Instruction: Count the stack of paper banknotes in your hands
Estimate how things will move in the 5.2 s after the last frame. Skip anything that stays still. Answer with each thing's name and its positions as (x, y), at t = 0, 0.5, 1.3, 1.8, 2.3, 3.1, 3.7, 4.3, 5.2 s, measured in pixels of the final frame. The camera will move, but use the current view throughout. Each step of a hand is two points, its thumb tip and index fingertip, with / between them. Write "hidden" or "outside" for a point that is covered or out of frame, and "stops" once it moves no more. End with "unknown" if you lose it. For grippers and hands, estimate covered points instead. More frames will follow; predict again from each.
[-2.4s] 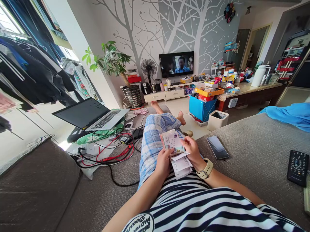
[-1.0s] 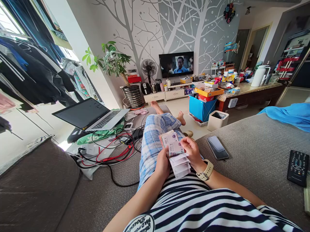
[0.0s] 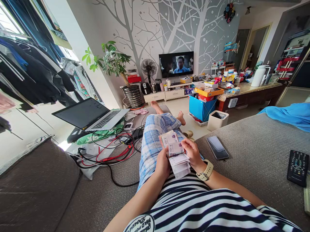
right hand: (182, 142)/(183, 149) (180, 143)/(182, 152) (180, 151)/(175, 144) (181, 148)/(179, 138) (172, 155)/(178, 137) (177, 144)/(182, 146) (178, 144)/(182, 148) (178, 145)/(180, 149) (179, 144)/(179, 149)

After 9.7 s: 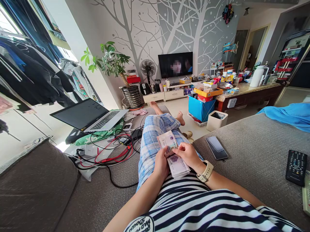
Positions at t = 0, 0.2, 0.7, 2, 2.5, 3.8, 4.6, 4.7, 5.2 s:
right hand: (173, 150)/(180, 154) (174, 148)/(181, 151) (178, 144)/(182, 150) (178, 145)/(181, 152) (178, 145)/(179, 151) (175, 147)/(179, 153) (177, 144)/(182, 149) stops

